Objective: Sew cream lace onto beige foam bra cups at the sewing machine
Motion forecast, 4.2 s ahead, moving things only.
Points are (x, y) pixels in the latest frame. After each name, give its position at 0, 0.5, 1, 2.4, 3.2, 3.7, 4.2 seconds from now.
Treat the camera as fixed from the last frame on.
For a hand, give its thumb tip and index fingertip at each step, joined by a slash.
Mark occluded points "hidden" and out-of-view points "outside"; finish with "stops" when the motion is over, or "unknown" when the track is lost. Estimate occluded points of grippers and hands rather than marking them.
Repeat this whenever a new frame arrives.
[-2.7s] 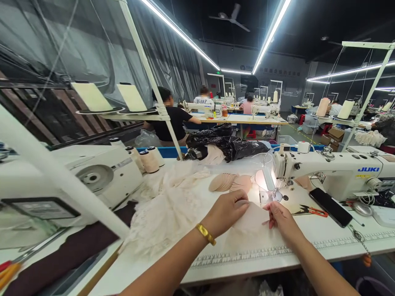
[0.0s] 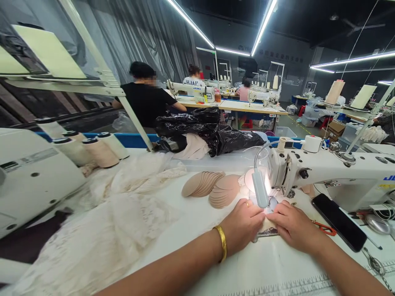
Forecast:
beige foam bra cup with cream lace: (266, 219) (266, 211) (266, 207) (251, 277) (259, 269) (263, 252) (264, 232)
left hand: (259, 219)/(259, 228) (264, 212)/(264, 213) (260, 205)/(262, 207) (240, 259)/(247, 242) (258, 241)/(261, 238) (249, 266)/(250, 276) (252, 245)/(251, 251)
right hand: (279, 222)/(267, 222) (279, 215)/(268, 215) (278, 214)/(272, 218) (266, 277)/(281, 223) (269, 268)/(280, 221) (272, 224)/(269, 235) (279, 214)/(271, 221)

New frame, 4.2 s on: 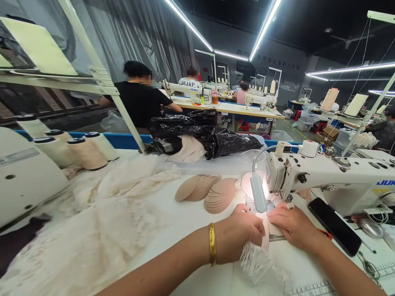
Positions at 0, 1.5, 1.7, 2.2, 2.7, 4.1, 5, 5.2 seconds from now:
beige foam bra cup with cream lace: (260, 238) (259, 231) (259, 230) (267, 224) (270, 220) (268, 222) (266, 218) (266, 218)
left hand: (248, 252)/(248, 259) (252, 230)/(250, 236) (254, 227)/(250, 234) (256, 217)/(253, 227) unknown
right hand: (276, 219)/(268, 227) (275, 236)/(265, 247) (276, 234)/(266, 245) (282, 219)/(274, 220) (284, 210)/(277, 207) (286, 221)/(270, 219) (283, 209)/(277, 209) (283, 210)/(277, 207)

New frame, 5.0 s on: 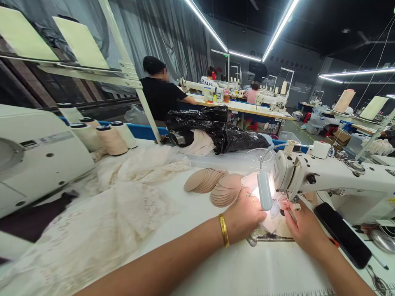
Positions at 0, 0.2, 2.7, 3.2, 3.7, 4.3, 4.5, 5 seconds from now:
beige foam bra cup with cream lace: (269, 217) (270, 218) (243, 245) (242, 249) (248, 246) (244, 246) (254, 244) (238, 277)
orange thread snips: (333, 243) (333, 243) (333, 243) (333, 243) (333, 243) (312, 233) (312, 237) outside
left hand: (258, 216)/(255, 222) (257, 218)/(254, 224) (237, 270)/(239, 285) (245, 291)/(253, 286) (246, 270)/(253, 268) (228, 220)/(245, 217) (237, 230)/(239, 232) (234, 269)/(239, 274)

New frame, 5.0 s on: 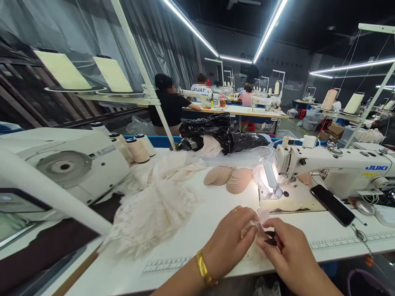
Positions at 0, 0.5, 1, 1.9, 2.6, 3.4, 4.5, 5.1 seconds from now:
beige foam bra cup with cream lace: (256, 230) (263, 268) (256, 264) (257, 265) (259, 264) (261, 257) stops
orange thread snips: (270, 238) (285, 239) (271, 241) (271, 240) (278, 238) (274, 238) stops
left hand: (252, 226)/(256, 229) (263, 240)/(261, 247) (260, 239)/(260, 246) (261, 240)/(261, 246) (264, 242)/(264, 251) (260, 238)/(264, 243) (261, 240)/(265, 247) (261, 239)/(263, 249)
right hand: (263, 243)/(263, 233) (272, 238)/(274, 255) (273, 247)/(269, 237) (274, 246)/(269, 237) (274, 245)/(271, 235) (277, 243)/(273, 236) stops

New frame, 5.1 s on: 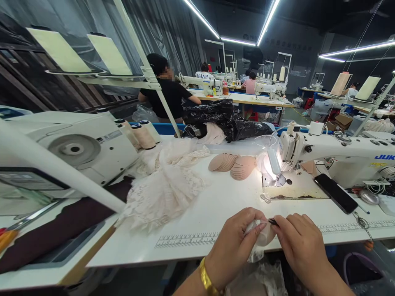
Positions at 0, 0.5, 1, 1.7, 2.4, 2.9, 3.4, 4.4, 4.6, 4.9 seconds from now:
beige foam bra cup with cream lace: (263, 236) (263, 236) (264, 235) (272, 243) (264, 237) (265, 239) (265, 244) (263, 259) (267, 259) (264, 256)
orange thread snips: (273, 222) (273, 222) (273, 221) (290, 225) (279, 224) (288, 226) (294, 216) (305, 215) stops
left hand: (263, 222)/(265, 230) (263, 221)/(266, 228) (264, 220)/(265, 230) (268, 226)/(269, 226) (267, 224)/(267, 230) (268, 224)/(268, 230) (261, 227)/(270, 217) (263, 226)/(262, 232) (263, 227)/(262, 233) (262, 224)/(260, 230)
right hand: (278, 226)/(274, 220) (280, 226)/(274, 221) (283, 224)/(274, 220) (277, 225)/(286, 239) (281, 227)/(277, 224) (278, 232)/(278, 228) (283, 213)/(285, 224) (273, 226)/(273, 230) (280, 222)/(278, 231) (277, 226)/(277, 232)

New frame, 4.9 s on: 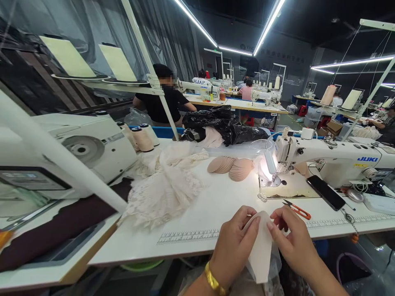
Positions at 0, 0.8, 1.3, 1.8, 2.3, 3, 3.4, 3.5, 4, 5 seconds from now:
beige foam bra cup with cream lace: (261, 247) (264, 247) (251, 240) (262, 229) (261, 233) (260, 236) (260, 235) (261, 235) (259, 231) (263, 237)
orange thread snips: (297, 209) (297, 209) (289, 205) (300, 209) stops
left hand: (260, 217)/(258, 224) (260, 217)/(259, 225) (248, 210)/(246, 217) (262, 248)/(270, 213) (267, 225)/(269, 216) (270, 228)/(268, 216) (270, 225)/(268, 215) (271, 226)/(269, 215) (271, 227)/(268, 218) (276, 231)/(271, 222)
right hand: (273, 221)/(273, 226) (274, 218)/(273, 231) (291, 207)/(291, 215) (275, 227)/(276, 239) (279, 224)/(279, 218) (286, 227)/(288, 238) (280, 233)/(281, 242) (283, 228)/(285, 239) (281, 229)/(280, 235) (283, 222)/(281, 233)

